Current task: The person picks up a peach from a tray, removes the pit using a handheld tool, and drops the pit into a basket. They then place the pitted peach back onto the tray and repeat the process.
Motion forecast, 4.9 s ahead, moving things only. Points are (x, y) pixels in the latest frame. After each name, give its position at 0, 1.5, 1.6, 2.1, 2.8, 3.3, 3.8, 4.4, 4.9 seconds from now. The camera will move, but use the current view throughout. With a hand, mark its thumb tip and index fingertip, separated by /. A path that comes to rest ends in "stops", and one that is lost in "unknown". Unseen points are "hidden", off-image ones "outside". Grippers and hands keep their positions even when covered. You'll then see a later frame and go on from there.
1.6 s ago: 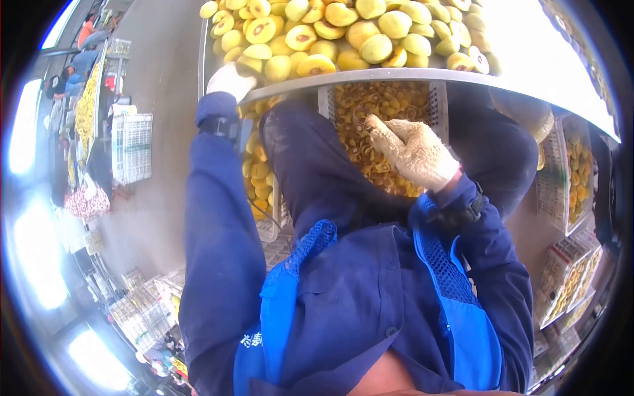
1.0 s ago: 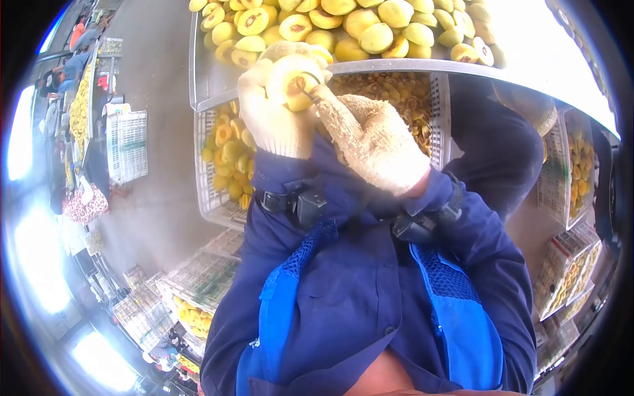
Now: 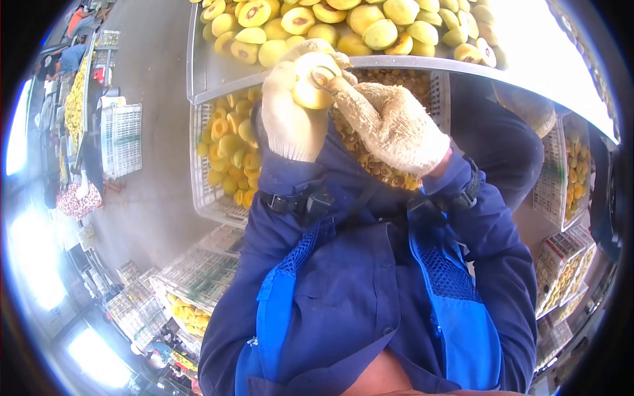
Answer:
wooden-handled pitting tool: (333, 84) (359, 109) (359, 110) (391, 135) (398, 111) (372, 128) (280, 193) (238, 239) (237, 210)
yellow peach half: (314, 81) (362, 93) (363, 95) (269, 74) (272, 47) hidden hidden hidden hidden
left hand: (286, 61)/(318, 42) (365, 82)/(370, 90) (368, 85)/(371, 93) (283, 67)/(283, 73) (274, 18)/(295, 28) (347, 28)/(341, 32) (367, 145)/(360, 137) (358, 155)/(353, 145) (370, 147)/(364, 138)
right hand: (340, 108)/(325, 91) (370, 130)/(372, 148) (369, 121)/(375, 156) (391, 139)/(406, 147) (398, 112)/(401, 142) (336, 160)/(338, 128) (271, 189)/(285, 193) (271, 232)/(255, 204) (236, 215)/(276, 200)

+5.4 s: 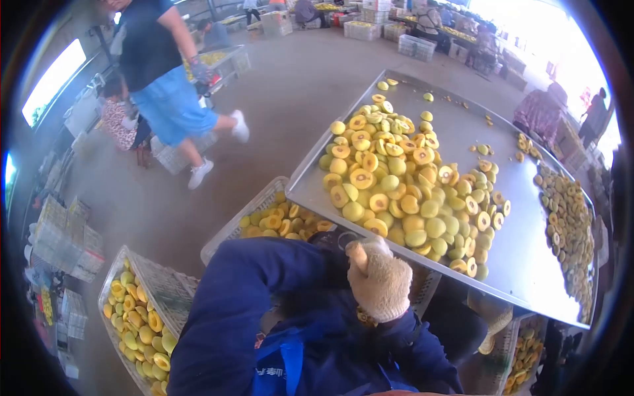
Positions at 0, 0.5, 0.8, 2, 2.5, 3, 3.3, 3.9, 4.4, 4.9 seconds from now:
wooden-handled pitting tool: (356, 252) (420, 264) (412, 262) (389, 263) (424, 272) (409, 274) (418, 278) (426, 269) (439, 269) (431, 258)
left hand: (385, 293)/(382, 288) (325, 243)/(321, 237) (281, 200)/(277, 197) (310, 218)/(310, 214) (268, 257)/(268, 249) (357, 177)/(354, 171) (367, 183)/(363, 177) (393, 269)/(407, 255) (409, 257)/(413, 252) (409, 262)/(409, 262)
right hand: (358, 263)/(356, 251) (404, 273)/(404, 272) (399, 270)/(396, 271) (379, 265)/(375, 272) (412, 275)/(405, 279) (399, 277)/(393, 285) (408, 280)/(402, 289) (431, 266)/(406, 271) (430, 273)/(422, 267) (422, 266)/(428, 261)

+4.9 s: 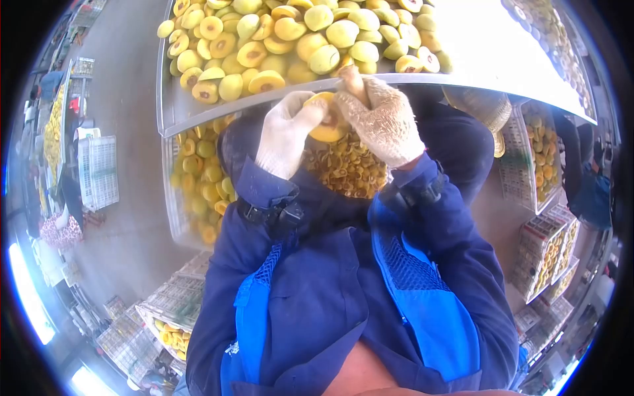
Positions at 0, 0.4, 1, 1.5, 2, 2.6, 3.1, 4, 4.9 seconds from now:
wooden-handled pitting tool: (351, 79) (345, 103) (326, 128) (311, 132) (312, 130) (310, 132) (322, 150) (327, 156) (329, 144)
yellow peach half: (326, 117) (318, 122) (304, 121) (302, 125) (305, 127) (305, 130) (320, 130) hidden (303, 136)
left hand: (321, 105)/(325, 101) (317, 115)/(323, 102) (275, 116)/(303, 88) (278, 108)/(302, 95) (302, 112)/(302, 98) (292, 112)/(306, 101) (316, 118)/(332, 124) (327, 128)/(329, 126) (306, 116)/(314, 124)
right hand: (344, 99)/(351, 86) (334, 120)/(336, 103) (324, 136)/(322, 154) (310, 144)/(310, 164) (310, 147)/(311, 164) (313, 137)/(315, 172) (332, 134)/(329, 168) (332, 141)/(318, 158) (327, 150)/(333, 175)

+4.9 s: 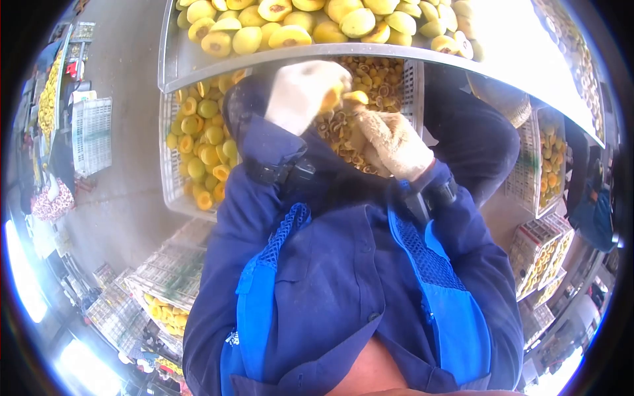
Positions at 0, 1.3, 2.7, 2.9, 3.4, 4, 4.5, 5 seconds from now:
wooden-handled pitting tool: (360, 112) (387, 110) (327, 91) (337, 81) (340, 97) (342, 121) (343, 150) (347, 90)
yellow peach half: (331, 98) (213, 93) hidden hidden hidden hidden hidden hidden
yellow peach half: (289, 38) (289, 38) (300, 77) (321, 68) (322, 81) (336, 100) (345, 87) (332, 82)
left hand: (339, 77)/(344, 87) (223, 80)/(214, 59) (265, 67)/(309, 42) (300, 51)/(334, 46) (281, 72)/(308, 49) (323, 57)/(353, 78) (327, 53)/(351, 66) (305, 56)/(342, 59)
right hand: (358, 118)/(358, 146) (383, 119)/(388, 117) (323, 99)/(325, 117) (333, 91)/(336, 112) (336, 106)/(334, 131) (355, 103)/(351, 149) (367, 151)/(349, 155) (337, 107)/(343, 89)

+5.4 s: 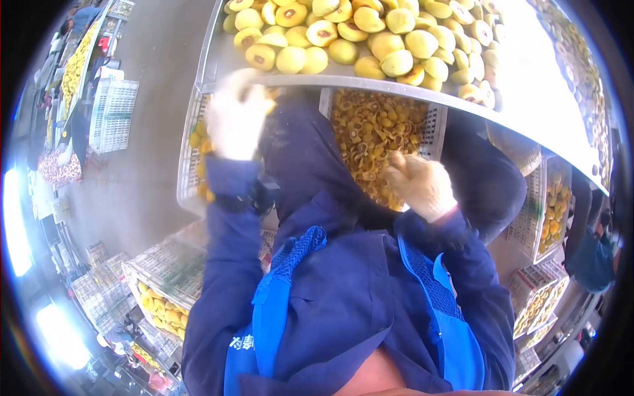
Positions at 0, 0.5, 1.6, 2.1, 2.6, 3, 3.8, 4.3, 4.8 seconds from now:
wooden-handled pitting tool: (397, 160) (375, 129) (369, 127) (359, 128) (362, 129) (365, 128) (364, 144) (414, 145) (379, 145)
yellow peach half: (261, 56) (285, 55) (353, 116) (351, 120) (357, 123) (363, 120) (360, 130) hidden hidden
left hand: (259, 87)/(256, 77) (268, 44)/(286, 39) (330, 94)/(353, 77) (337, 107)/(352, 92) (340, 114)/(353, 97) (342, 116)/(358, 99) (363, 86)/(376, 116) (286, 91)/(282, 89) (284, 42)/(296, 33)
right hand: (392, 169)/(394, 163) (366, 140)/(369, 162) (363, 137)/(358, 165) (355, 137)/(348, 172) (355, 131)/(347, 173) (364, 133)/(348, 175) (366, 150)/(367, 194) (409, 143)/(404, 170) (376, 146)/(378, 173)

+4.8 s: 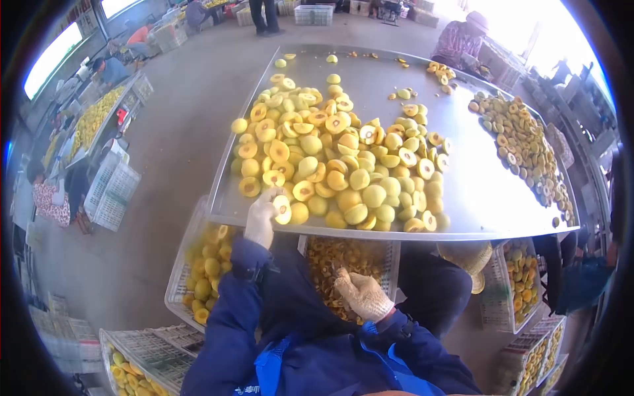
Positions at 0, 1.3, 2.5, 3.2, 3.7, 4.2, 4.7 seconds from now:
wooden-handled pitting tool: (341, 274) (331, 276) (335, 266) (333, 282) (311, 254) (314, 258) (323, 265)
yellow peach half: (281, 209) (330, 262) (326, 256) hidden hidden hidden hidden
yellow peach half: (250, 186) (250, 186) (250, 186) (271, 213) (298, 244) (312, 249) (315, 258)
left hand: (280, 201)/(287, 193) (334, 253)/(340, 258) (325, 242)/(328, 236) (255, 187)/(250, 180) (280, 230)/(302, 221) (302, 240)/(308, 228) (309, 242)/(326, 243)
right hand: (338, 275)/(341, 294) (334, 271)/(335, 297) (344, 268)/(335, 299) (330, 291)/(336, 287) (307, 262)/(307, 273) (311, 266)/(312, 277) (326, 266)/(330, 297)

